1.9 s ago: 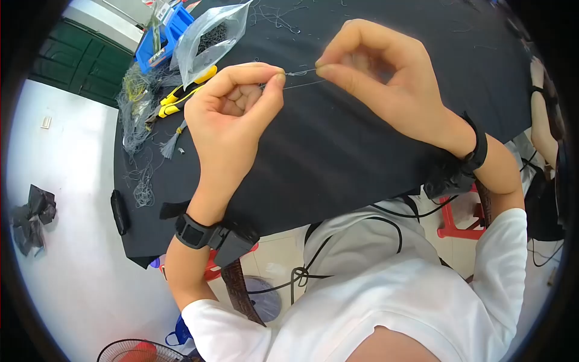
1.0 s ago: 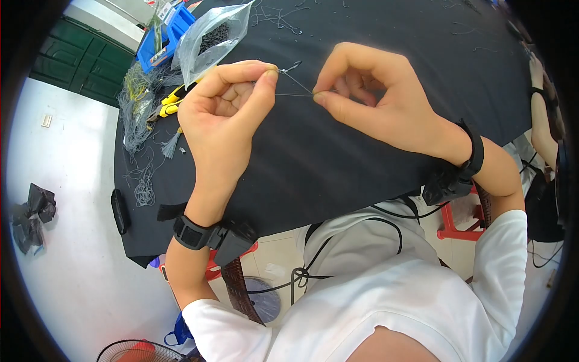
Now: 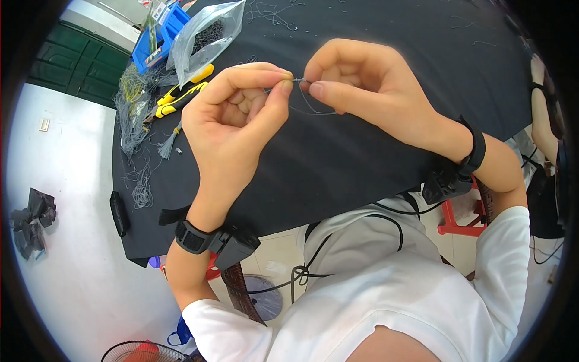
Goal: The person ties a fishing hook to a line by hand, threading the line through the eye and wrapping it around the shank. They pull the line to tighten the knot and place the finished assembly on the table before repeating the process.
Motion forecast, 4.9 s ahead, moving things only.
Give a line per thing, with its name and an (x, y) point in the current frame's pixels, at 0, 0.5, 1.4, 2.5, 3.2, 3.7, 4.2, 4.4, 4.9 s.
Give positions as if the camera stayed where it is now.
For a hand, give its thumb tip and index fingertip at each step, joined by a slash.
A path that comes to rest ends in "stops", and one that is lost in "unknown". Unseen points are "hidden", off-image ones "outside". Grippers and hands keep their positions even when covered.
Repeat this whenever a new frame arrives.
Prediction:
small metal fishing hook: (302, 82) (298, 78) (297, 81) (305, 86) (307, 90) stops
thin gray fishing line: (316, 112) (298, 107) (314, 107) (314, 109) (311, 108) (313, 112) stops
left hand: (283, 89)/(281, 73) (279, 85)/(274, 70) (281, 87)/(276, 71) (293, 97)/(290, 80) (296, 97)/(293, 80) (298, 99)/(294, 84) (296, 100)/(292, 82) (294, 98)/(290, 81) unknown
right hand: (316, 92)/(311, 91) (314, 107)/(320, 110) (329, 88)/(327, 91) (328, 96)/(322, 85) (324, 100)/(327, 93) (328, 107)/(332, 96) (328, 98)/(323, 87) (326, 100)/(321, 90) (324, 101)/(326, 94)

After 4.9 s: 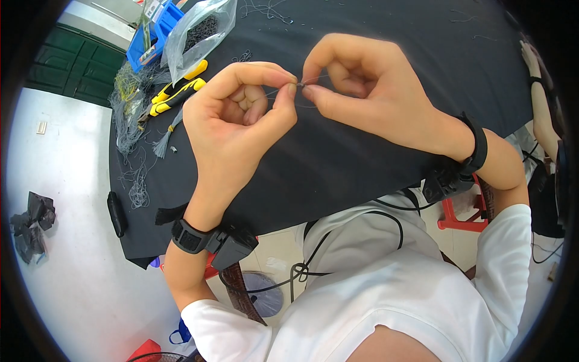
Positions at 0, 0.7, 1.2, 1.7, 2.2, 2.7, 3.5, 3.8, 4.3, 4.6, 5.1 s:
small metal fishing hook: (302, 85) (301, 83) (302, 82) (296, 77) (315, 89) (301, 83) (306, 87) (308, 89) (303, 86) (298, 82) (300, 79)
thin gray fishing line: (308, 107) (306, 104) (308, 104) (298, 101) (329, 114) (328, 107) (330, 116) (330, 120) (328, 118) (327, 111) (323, 118)
right hand: (320, 95)/(322, 87) (322, 98)/(324, 88) (324, 94)/(322, 81) (318, 105)/(327, 100) (309, 84)/(317, 87) (322, 65)/(328, 67) (323, 72)/(352, 97) (320, 84)/(350, 103) (330, 68)/(364, 93) (325, 63)/(343, 85) (308, 99)/(312, 108)

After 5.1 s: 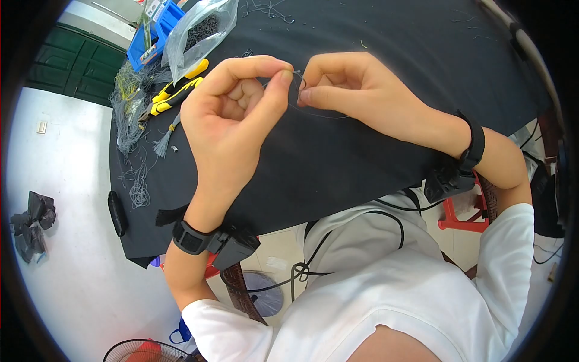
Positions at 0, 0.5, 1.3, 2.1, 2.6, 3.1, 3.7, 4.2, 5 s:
small metal fishing hook: (301, 78) (291, 75) (291, 74) (310, 88) (308, 85) (293, 75) (291, 74) (297, 77) (299, 71)
thin gray fishing line: (324, 117) (307, 92) (307, 88) (333, 115) (327, 117) (297, 102) (294, 95) (318, 98) (326, 102)
right hand: (309, 98)/(313, 107) (328, 86)/(322, 80) (327, 78)/(319, 67) (321, 66)/(316, 66) (311, 88)/(311, 90) (309, 99)/(312, 101) (310, 108)/(317, 110) (322, 82)/(325, 86) (318, 73)/(320, 76)

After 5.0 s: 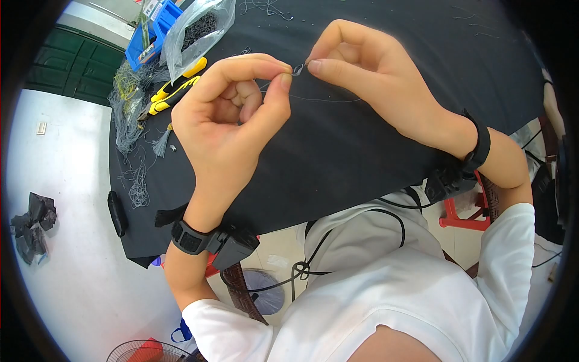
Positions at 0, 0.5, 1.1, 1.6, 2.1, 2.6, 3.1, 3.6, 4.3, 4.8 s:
small metal fishing hook: (299, 69) (295, 72) (296, 71) (292, 70) (305, 73) (294, 71) (287, 65) (297, 81) (306, 88) (299, 78)
thin gray fishing line: (327, 100) (320, 104) (325, 113) (323, 117) (327, 121) (319, 98) (315, 101) (320, 99) (331, 120) (298, 101)
left hand: (275, 84)/(276, 68) (281, 78)/(277, 62) (281, 77)/(278, 62) (277, 75)/(277, 63) (292, 76)/(293, 64) (281, 74)/(282, 65) (274, 71)/(274, 61) (286, 81)/(284, 70) (289, 89)/(289, 69) (284, 80)/(279, 61)
right hand: (318, 71)/(320, 74) (315, 85)/(317, 83) (306, 95)/(301, 92) (307, 85)/(302, 87) (314, 65)/(308, 71) (325, 67)/(322, 68) (325, 78)/(330, 78) (326, 65)/(330, 64) (316, 87)/(320, 95) (310, 117)/(317, 120)

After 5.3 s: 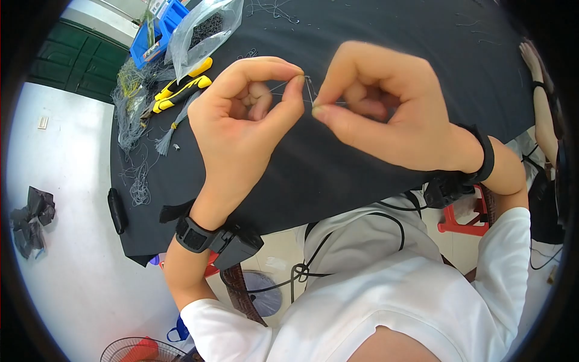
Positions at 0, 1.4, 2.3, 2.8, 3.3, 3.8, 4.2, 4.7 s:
small metal fishing hook: (309, 81) (315, 81) (339, 98) (307, 72) (309, 82) (284, 60) (305, 78) (303, 74)
thin gray fishing line: (311, 96) (310, 96) (346, 102) (321, 98) (329, 103) (307, 86) (321, 115) (327, 112)
left hand: (297, 88)/(294, 70) (297, 85)/(295, 68) (320, 102)/(321, 90) (292, 78)/(291, 69) (299, 82)/(302, 74) (272, 65)/(277, 59) (291, 76)/(296, 68) (290, 75)/(295, 67)
right hand: (330, 111)/(337, 109) (325, 112)/(332, 112) (325, 68)/(332, 72) (324, 75)/(329, 75) (334, 40)/(336, 42) (326, 64)/(318, 62) (313, 91)/(308, 85) (317, 79)/(313, 80)

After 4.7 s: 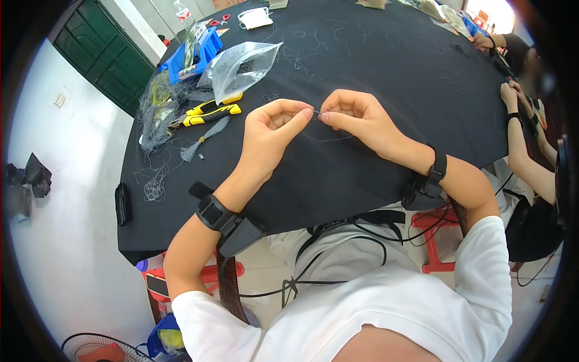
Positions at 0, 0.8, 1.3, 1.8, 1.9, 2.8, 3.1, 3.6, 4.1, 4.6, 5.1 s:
small metal fishing hook: (317, 113) (318, 116) (319, 113) (318, 113) (317, 113) (314, 112) (322, 120) (322, 120) (327, 128) (318, 115) (323, 118)
thin gray fishing line: (328, 139) (331, 140) (330, 138) (330, 138) (329, 138) (331, 127) (337, 135) (337, 132) (328, 130) (333, 129) (332, 138)
left hand: (309, 113)/(312, 109) (312, 117)/(315, 114) (310, 117)/(312, 112) (310, 114)/(311, 109) (310, 114)/(310, 109) (305, 114)/(306, 108) (314, 121)/(315, 117) (313, 121)/(315, 116) (316, 131)/(318, 126) (308, 119)/(310, 110) (312, 125)/(317, 116)
right hand: (325, 118)/(322, 119) (325, 118)/(325, 122) (327, 114)/(327, 119) (326, 116)/(328, 120) (326, 117)/(327, 121) (344, 93)/(329, 96) (350, 93)/(336, 96) (352, 93)/(334, 92) (337, 119)/(326, 116) (340, 97)/(339, 98) (340, 105)/(335, 106)

